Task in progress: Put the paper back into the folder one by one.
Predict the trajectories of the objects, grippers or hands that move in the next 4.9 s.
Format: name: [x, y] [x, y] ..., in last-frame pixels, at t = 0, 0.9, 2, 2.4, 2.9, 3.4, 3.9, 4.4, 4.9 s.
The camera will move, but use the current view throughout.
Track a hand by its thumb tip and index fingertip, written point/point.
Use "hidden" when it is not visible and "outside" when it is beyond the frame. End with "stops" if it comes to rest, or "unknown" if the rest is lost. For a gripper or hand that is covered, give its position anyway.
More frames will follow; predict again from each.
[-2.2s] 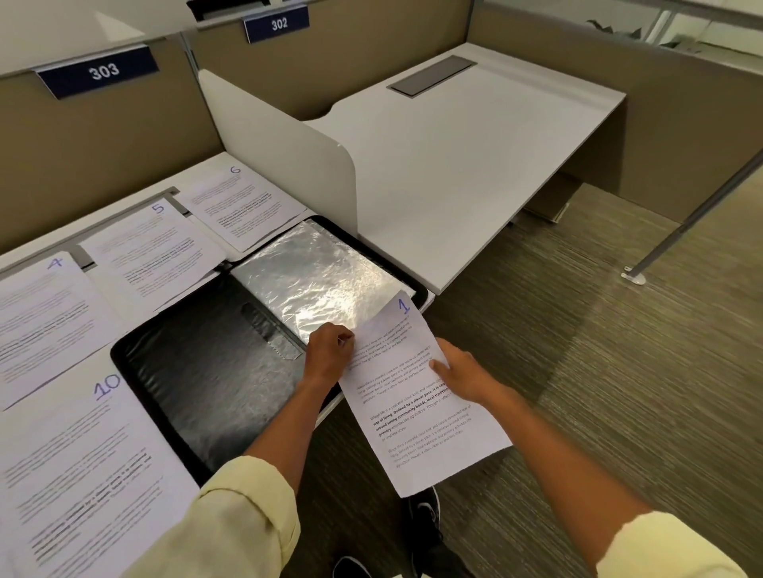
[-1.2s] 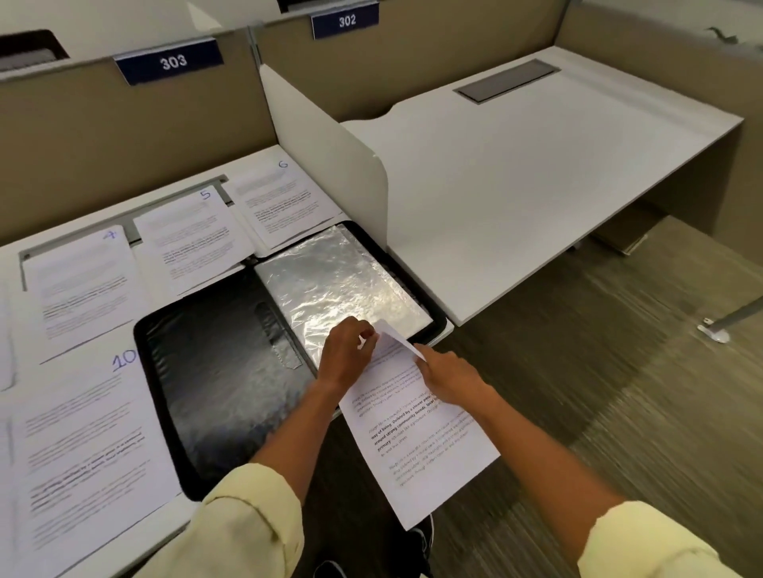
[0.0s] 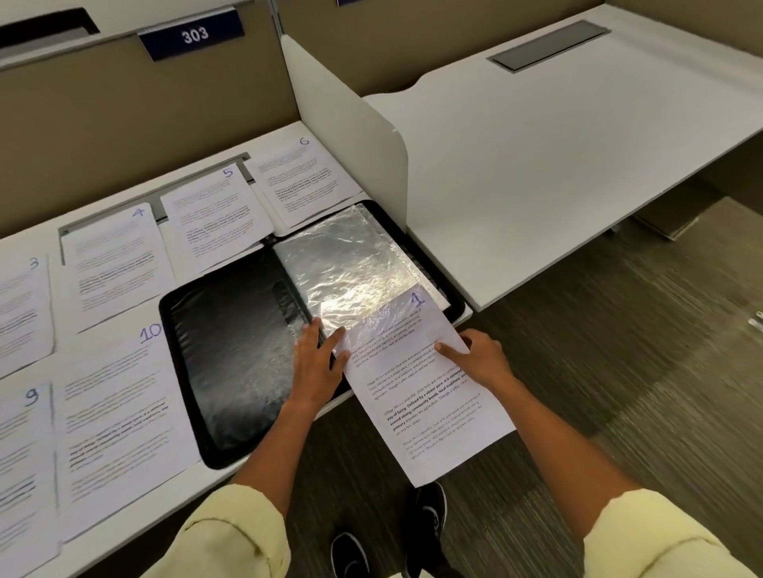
printed sheet numbered 1: [417, 381] [427, 384] [405, 340] [393, 329] [374, 307] [364, 290] [357, 282] [349, 275] [353, 274]
right hand: [435, 345]/[450, 346] [446, 443]/[458, 430] [423, 401]/[428, 394] [422, 393]/[424, 389] [397, 367]/[403, 363] [383, 344]/[386, 345] [381, 331]/[381, 334] [370, 323]/[373, 326] [408, 300]/[416, 289]

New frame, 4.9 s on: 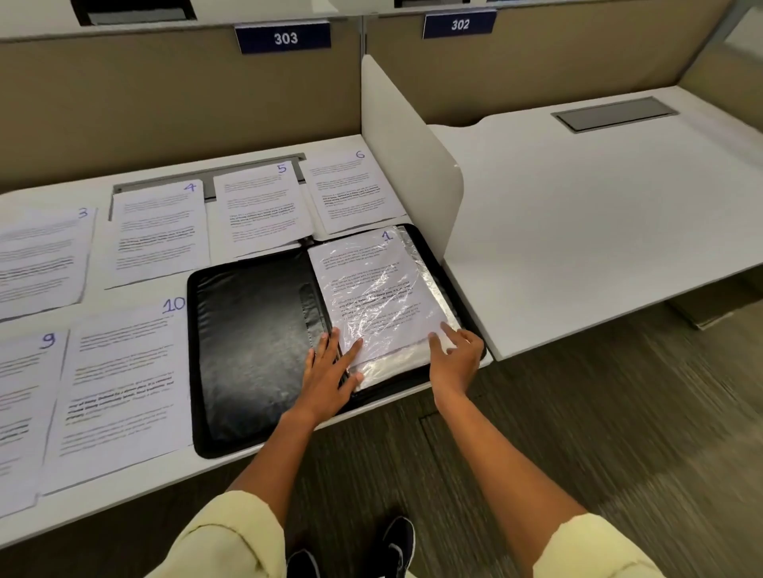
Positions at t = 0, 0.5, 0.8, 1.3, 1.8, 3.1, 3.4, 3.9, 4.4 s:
printed sheet numbered 1: [378, 292] [359, 287] [329, 269] [279, 315] [301, 310] stops
clear plastic sleeve: [385, 303] [362, 302] [328, 284] [279, 327] [309, 314] stops
left hand: [360, 372]/[359, 338] [344, 321]/[348, 322] [285, 298]/[311, 316] [225, 386]/[221, 390] [197, 443]/[190, 433] outside outside outside outside
right hand: [433, 334]/[442, 324] [393, 315]/[388, 296] [315, 341]/[308, 320] [281, 392]/[270, 377] [283, 421]/[297, 397] outside outside outside outside

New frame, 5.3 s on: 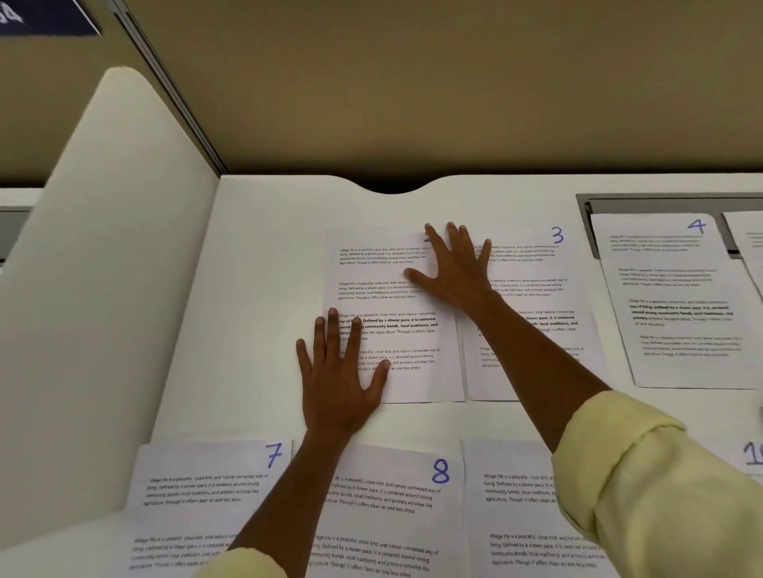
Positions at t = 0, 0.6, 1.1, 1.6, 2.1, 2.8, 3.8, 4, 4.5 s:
printed sheet numbered 2: [391, 312] [392, 311] [392, 311] [433, 318] [515, 398] outside outside outside outside
left hand: [382, 362]/[352, 319] [381, 362]/[352, 320] [383, 365]/[353, 321] [381, 355]/[343, 313] [445, 395]/[441, 388] outside outside outside outside
right hand: [407, 269]/[430, 225] [419, 239]/[447, 207] [415, 311]/[429, 301] [469, 329]/[477, 315] [557, 418]/[564, 402] outside outside outside outside

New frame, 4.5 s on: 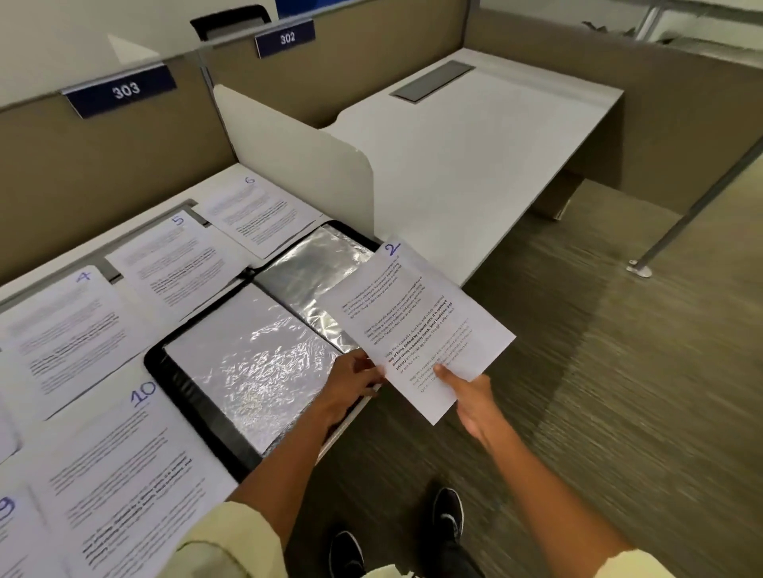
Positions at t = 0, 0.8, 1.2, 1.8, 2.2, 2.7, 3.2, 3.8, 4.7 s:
printed sheet numbered 2: [415, 327] [462, 285] [477, 286] [484, 303] [487, 330] [460, 367] [439, 390] [439, 389] [462, 366]
clear plastic sleeve: [320, 277] [337, 286] [339, 284] [336, 288] [340, 285] [338, 284] [341, 286] [343, 284] [343, 280]
left hand: [385, 371]/[384, 353] [375, 338]/[376, 339] [375, 339]/[372, 342] [359, 349]/[361, 339] [366, 335]/[367, 339] [367, 334]/[370, 341] [374, 339]/[377, 340] [379, 332]/[375, 336] [375, 323]/[375, 330]
right hand: [433, 371]/[444, 353] [484, 326]/[490, 310] [496, 331]/[502, 316] [503, 349]/[509, 332] [515, 378]/[522, 360] [491, 416]/[502, 399] [478, 435]/[473, 422] [488, 410]/[476, 401] [505, 312]/[477, 327]

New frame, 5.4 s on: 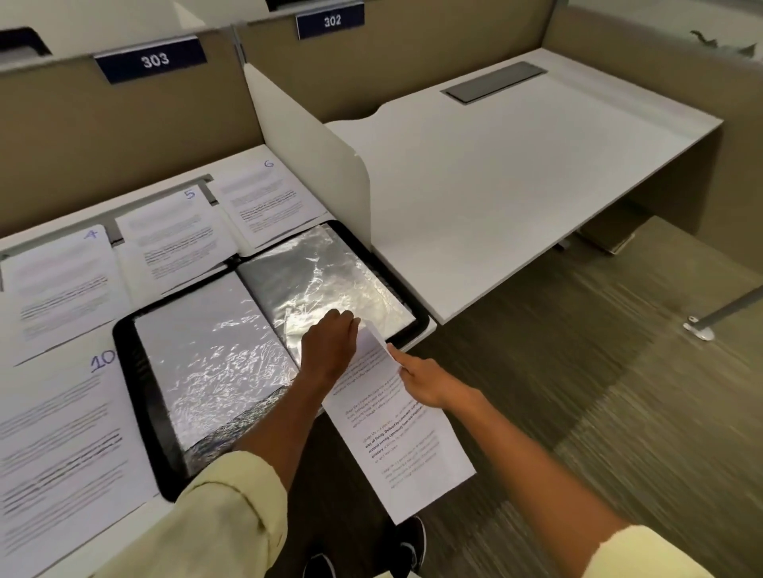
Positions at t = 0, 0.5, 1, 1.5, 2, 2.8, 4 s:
printed sheet numbered 2: [393, 420] [398, 404] [402, 411] [401, 413] [404, 414] [390, 389] [353, 351]
left hand: [353, 319]/[345, 332] [368, 338]/[361, 329] [322, 370]/[327, 358] [331, 369]/[333, 360] [335, 366]/[336, 352] [344, 383]/[341, 351] [313, 381]/[311, 349]
right hand: [395, 368]/[387, 340] [403, 343]/[399, 361] [414, 373]/[422, 372] [459, 405]/[462, 401] [448, 463]/[450, 449] [419, 440]/[427, 423] [383, 410]/[387, 399]

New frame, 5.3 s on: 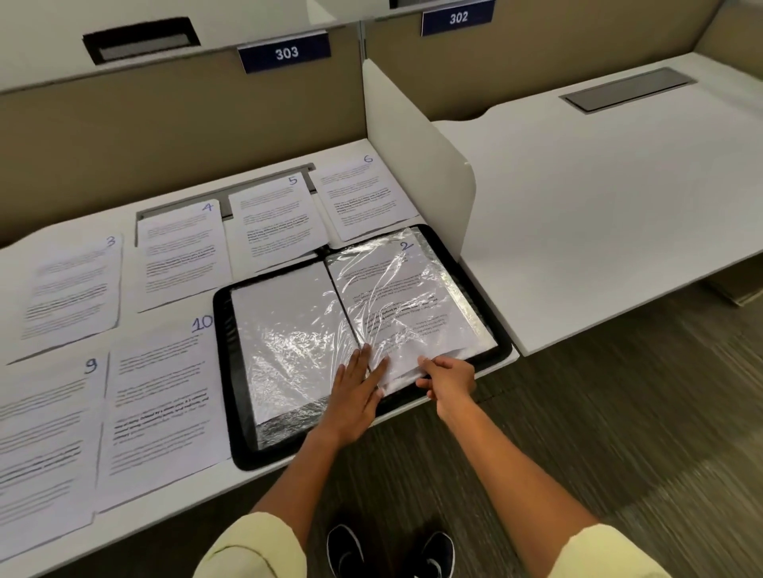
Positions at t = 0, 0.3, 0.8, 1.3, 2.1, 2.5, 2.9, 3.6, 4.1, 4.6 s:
printed sheet numbered 2: [402, 307] [394, 297] [396, 299] [396, 299] [317, 301] [299, 333] [311, 327] stops
clear plastic sleeve: [405, 304] [405, 304] [405, 304] [403, 310] [320, 315] [302, 346] [319, 337] stops
left hand: [379, 387]/[385, 355] [381, 388]/[385, 356] [380, 387]/[384, 355] [387, 385]/[386, 352] [312, 349]/[323, 365] [266, 410]/[267, 425] [238, 459]/[238, 468] [48, 509]/[17, 466] [5, 432]/outside [17, 337]/outside
right hand: [420, 360]/[424, 364] [413, 346]/[416, 354] [438, 341]/[442, 349] [473, 351]/[474, 326] [324, 403]/[311, 379] [334, 413]/[330, 386] [321, 448]/[333, 416] [97, 485]/[143, 406] [44, 408]/[80, 349] [55, 328]/[87, 290]

